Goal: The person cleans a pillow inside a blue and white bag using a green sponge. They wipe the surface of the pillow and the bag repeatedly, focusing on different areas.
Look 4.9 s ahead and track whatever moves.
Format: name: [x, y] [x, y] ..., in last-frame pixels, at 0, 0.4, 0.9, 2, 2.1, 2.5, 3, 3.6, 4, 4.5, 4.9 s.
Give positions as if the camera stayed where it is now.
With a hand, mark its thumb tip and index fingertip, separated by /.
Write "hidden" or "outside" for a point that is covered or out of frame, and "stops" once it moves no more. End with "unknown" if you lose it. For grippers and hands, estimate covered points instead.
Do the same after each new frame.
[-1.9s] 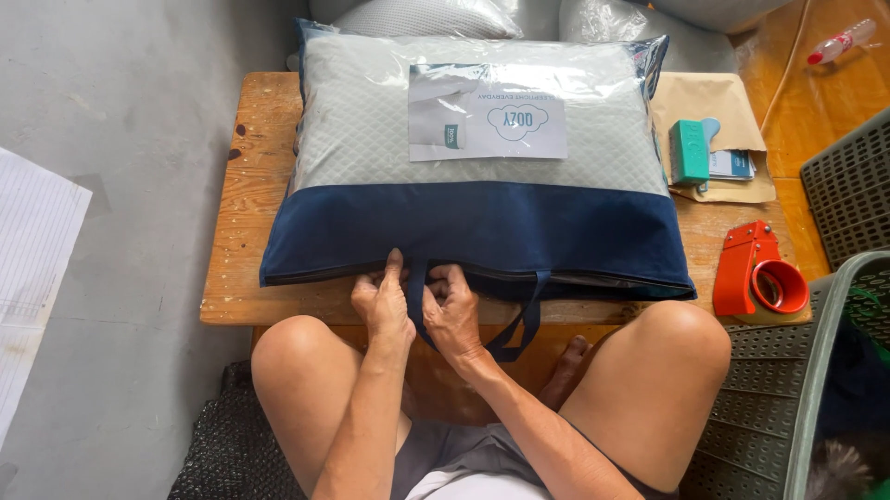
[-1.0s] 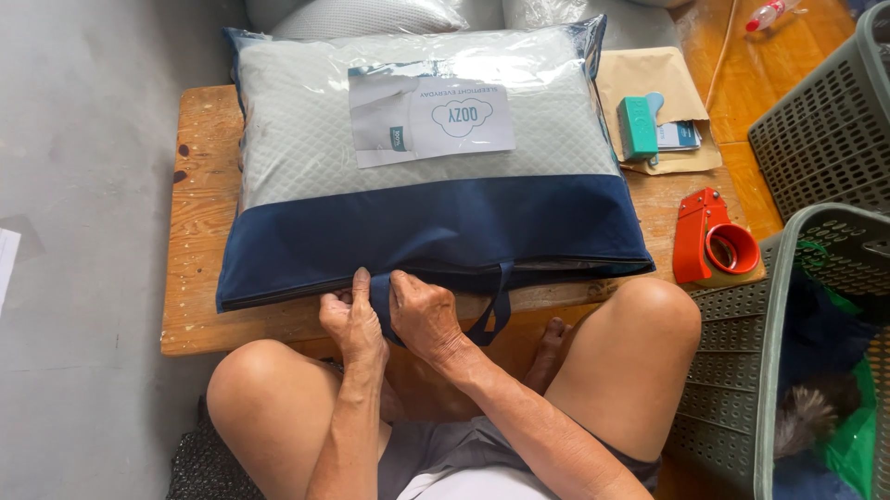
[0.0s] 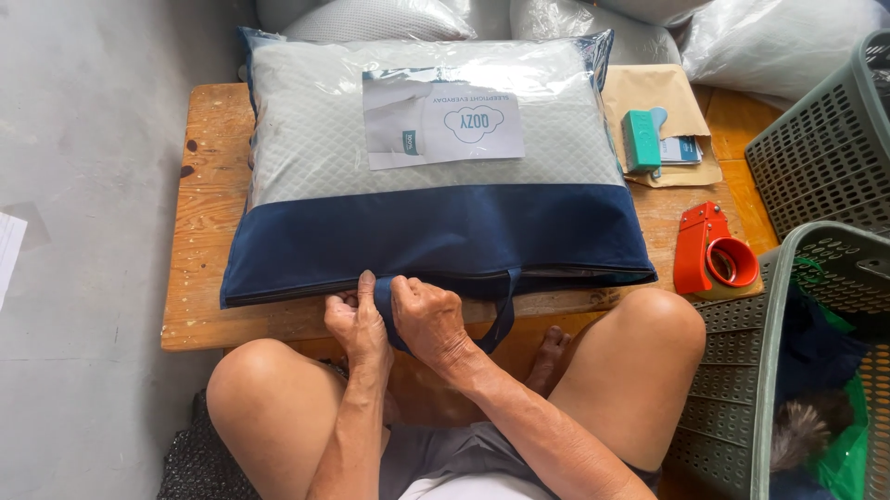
pillow in blue and clear zip bag: [434, 167] [432, 165] [428, 170] [449, 164] [450, 166] [451, 167] [453, 163] [454, 163] [452, 163] [438, 167] [409, 166]
left hand: [365, 274]/[359, 291] [362, 272]/[354, 287] [353, 270]/[347, 287] [515, 292]/[501, 294] [509, 292]/[493, 289] [491, 295]/[489, 296] [480, 300]/[479, 300] [490, 310]/[489, 309] [482, 306]/[483, 309] [482, 276]/[485, 302] [485, 268]/[495, 294]
right hand: [402, 291]/[402, 303] [413, 286]/[419, 293] [514, 287]/[520, 293] [523, 290]/[508, 275] [518, 290]/[505, 277] [524, 282]/[518, 271] [510, 285]/[515, 279] [515, 289]/[515, 286] [513, 292]/[512, 287] [520, 287]/[521, 290] [572, 287]/[577, 293]

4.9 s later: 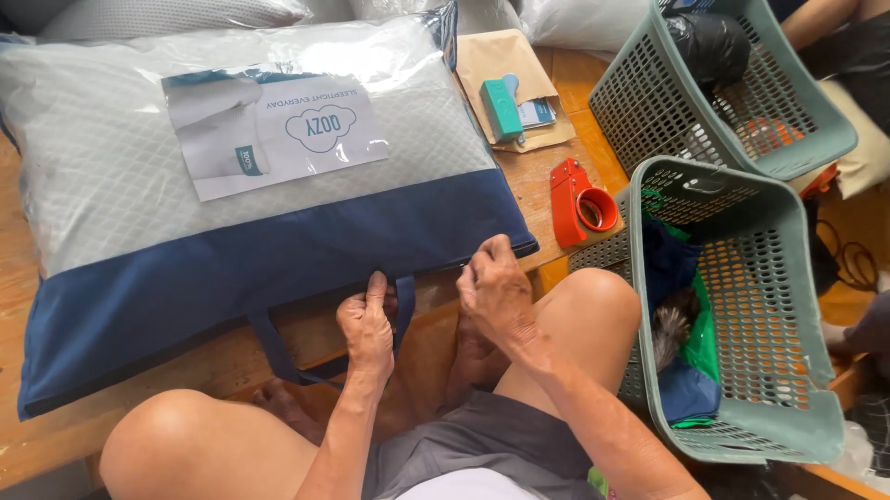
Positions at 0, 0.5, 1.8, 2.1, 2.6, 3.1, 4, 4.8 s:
pillow in blue and clear zip bag: [253, 190] [238, 195] [296, 168] [284, 175] [293, 186] [286, 186] [312, 171] [322, 170]
green sponge-like brush: [501, 110] [501, 110] [496, 101] [517, 99] [492, 199] [483, 184] [493, 223] [503, 195]
left hand: [381, 273]/[398, 296] [378, 280]/[395, 298] [406, 213]/[377, 197] [397, 193]/[375, 120] [397, 214]/[385, 142] [415, 161]/[377, 145] [477, 176]/[455, 93] [480, 174]/[457, 96]
right hand: [471, 270]/[477, 275] [541, 251]/[549, 251] [487, 115]/[500, 108] [515, 110]/[529, 91] [495, 210]/[494, 175] [509, 190]/[493, 153] [511, 244]/[513, 226] [508, 212]/[516, 159]

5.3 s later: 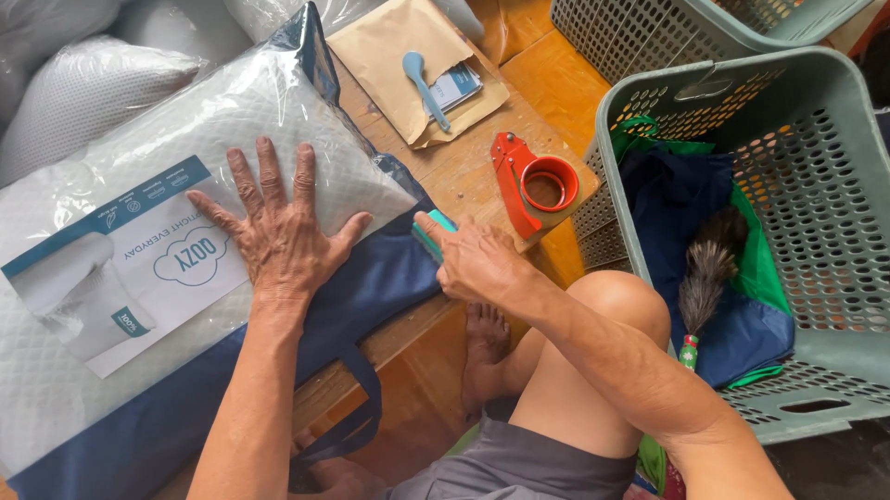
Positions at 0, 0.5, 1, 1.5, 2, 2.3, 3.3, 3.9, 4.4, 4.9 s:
green sponge-like brush: [438, 236] [477, 240] [488, 261] [419, 236] [421, 311] [364, 229] [302, 336] [308, 304] [348, 233] [252, 307]
left hand: [368, 217]/[308, 140] [364, 216]/[306, 142] [367, 217]/[307, 144] [349, 196]/[303, 140] [343, 188]/[301, 137] [305, 184]/[262, 124] [284, 204]/[247, 149] [269, 199]/[245, 148] [224, 222]/[172, 162] [174, 263]/[143, 208]
right hand: [445, 258]/[421, 208] [489, 242]/[478, 234] [503, 270]/[478, 256] [444, 260]/[419, 210] [443, 293]/[406, 286] [382, 255]/[356, 198] [337, 309]/[297, 316] [333, 314]/[328, 288] [350, 262]/[357, 208] [271, 332]/[250, 298]

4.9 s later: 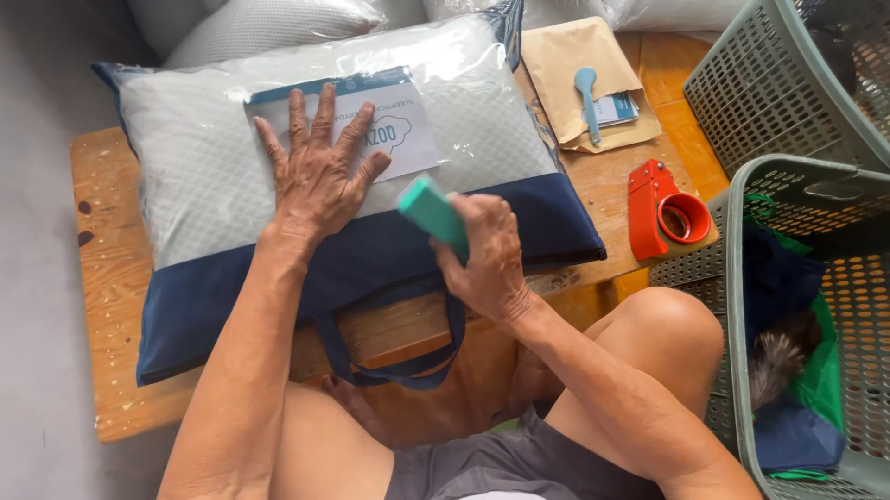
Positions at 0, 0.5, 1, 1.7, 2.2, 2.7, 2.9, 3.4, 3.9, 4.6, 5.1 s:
pillow in blue and clear zip bag: [348, 181] [337, 186] [340, 192] [350, 184] [350, 179] [347, 176] [344, 173] [335, 176] [335, 179] [322, 182] [327, 186]
green sponge-like brush: [435, 217] [403, 233] [386, 254] [419, 250] [355, 313] [315, 305] [303, 284] [283, 318] [266, 342] [212, 294] [174, 355]
left hand: [387, 157]/[372, 106] [377, 154]/[363, 109] [377, 171]/[354, 112] [255, 191]/[172, 152] [254, 183]/[166, 150] [250, 183]/[167, 141] [246, 181]/[168, 141] [233, 185]/[170, 145] [225, 203]/[160, 153] [281, 209]/[250, 164] [317, 239]/[281, 182]
right hand: [434, 245]/[444, 207] [408, 258]/[416, 222] [406, 269]/[399, 236] [437, 258]/[426, 228] [368, 312]/[359, 291] [341, 298]/[324, 282] [331, 295]/[314, 264] [316, 316]/[286, 298] [297, 341]/[262, 322] [269, 334]/[268, 329] [213, 376]/[159, 348]

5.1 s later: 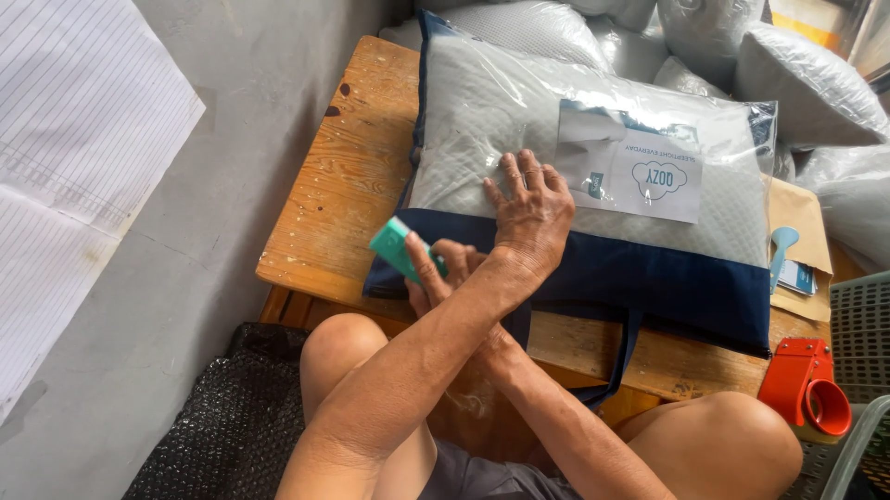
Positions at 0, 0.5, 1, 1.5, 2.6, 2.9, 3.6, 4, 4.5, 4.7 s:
green sponge-like brush: [403, 250] [382, 275] [435, 212] [396, 259] [407, 240] [391, 234] [426, 220] [407, 282] [405, 294] [471, 218]
left hand: [532, 229]/[543, 170] [525, 190]/[506, 150] [408, 184]/[400, 192] [400, 184]/[393, 193] [398, 193]/[389, 204] [395, 192]/[391, 201] [394, 186]/[385, 203] [398, 201]/[384, 222] [395, 227]/[384, 235] [392, 224]/[383, 233]
right hand: [409, 285]/[407, 239] [406, 309]/[402, 266] [433, 244]/[446, 188] [403, 287]/[394, 242] [416, 274]/[407, 230] [392, 271]/[392, 226] [423, 259]/[436, 208] [420, 313]/[427, 264] [417, 315]/[421, 273] [455, 254]/[484, 215]

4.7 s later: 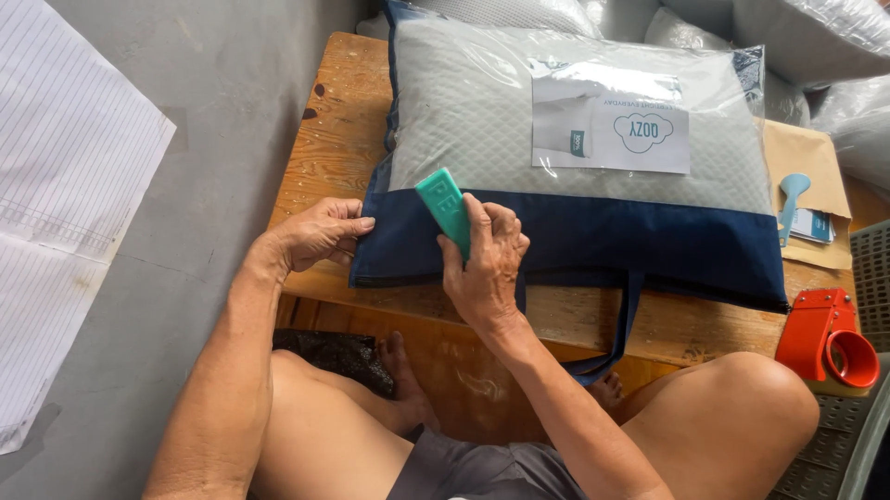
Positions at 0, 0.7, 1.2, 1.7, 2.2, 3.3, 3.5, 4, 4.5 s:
pillow in blue and clear zip bag: [573, 167] [578, 163] [578, 168] [577, 168] [579, 169] [601, 174] [596, 175] [597, 173] [615, 174]
green sponge-like brush: [446, 207] [494, 232] [405, 281] [447, 248] [510, 208] [548, 228] [656, 221] [583, 245] [654, 232]
left hand: [376, 221]/[368, 231] [381, 264]/[383, 236] [368, 265]/[366, 235] [403, 215]/[376, 193] [484, 175]/[476, 156] [539, 171]/[526, 129] [546, 204]/[537, 124] [522, 242]/[540, 122] [606, 237]/[610, 126]
right hand: [436, 244]/[459, 202] [492, 260]/[514, 230] [426, 302]/[422, 267] [477, 254]/[454, 235] [525, 231]/[526, 200] [541, 252]/[557, 212] [632, 245]/[667, 204] [575, 262]/[593, 238] [640, 253]/[686, 221]

